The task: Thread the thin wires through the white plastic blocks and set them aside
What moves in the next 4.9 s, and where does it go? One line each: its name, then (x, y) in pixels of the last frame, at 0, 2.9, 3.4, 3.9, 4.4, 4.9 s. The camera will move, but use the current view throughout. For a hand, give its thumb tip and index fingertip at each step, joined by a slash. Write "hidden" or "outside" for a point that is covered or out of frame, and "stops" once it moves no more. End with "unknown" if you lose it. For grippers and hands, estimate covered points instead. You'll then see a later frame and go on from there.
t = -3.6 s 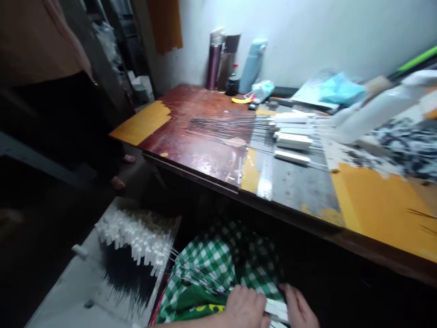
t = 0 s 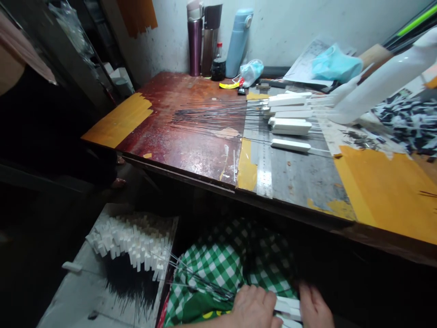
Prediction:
small black-tipped white strip: hidden outside outside outside (330, 295) (318, 291)
right hand: (299, 281)/(294, 284) outside outside outside/(436, 304) (354, 310)/(332, 300) (334, 297)/(318, 299)

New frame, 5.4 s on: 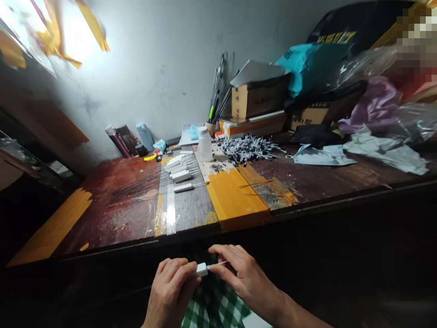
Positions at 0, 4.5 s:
small black-tipped white strip: (216, 264) (241, 121)
left hand: (193, 274)/(195, 264) (181, 247)/(187, 241)
right hand: (213, 262)/(211, 259) (240, 107)/(238, 113)

